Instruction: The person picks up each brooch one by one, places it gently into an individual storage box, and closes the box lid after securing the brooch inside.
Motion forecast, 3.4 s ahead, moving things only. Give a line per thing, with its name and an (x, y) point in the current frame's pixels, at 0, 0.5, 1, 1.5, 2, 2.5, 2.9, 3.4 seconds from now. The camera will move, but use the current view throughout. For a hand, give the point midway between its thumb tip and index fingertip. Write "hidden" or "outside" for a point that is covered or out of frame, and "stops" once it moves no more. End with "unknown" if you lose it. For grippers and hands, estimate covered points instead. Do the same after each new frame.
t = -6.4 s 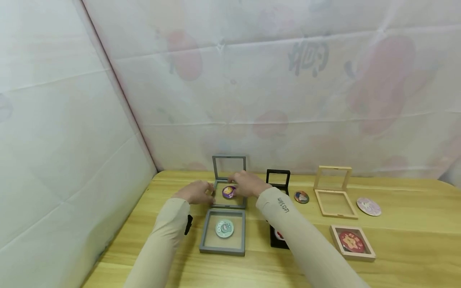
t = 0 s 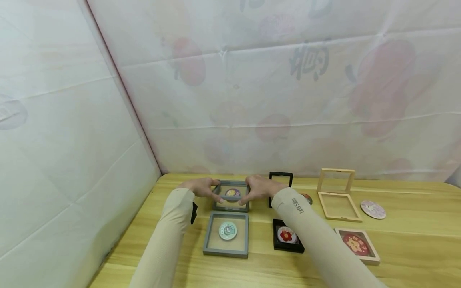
left hand: (224, 193) (225, 195) (225, 197) (225, 198) (223, 202) stops

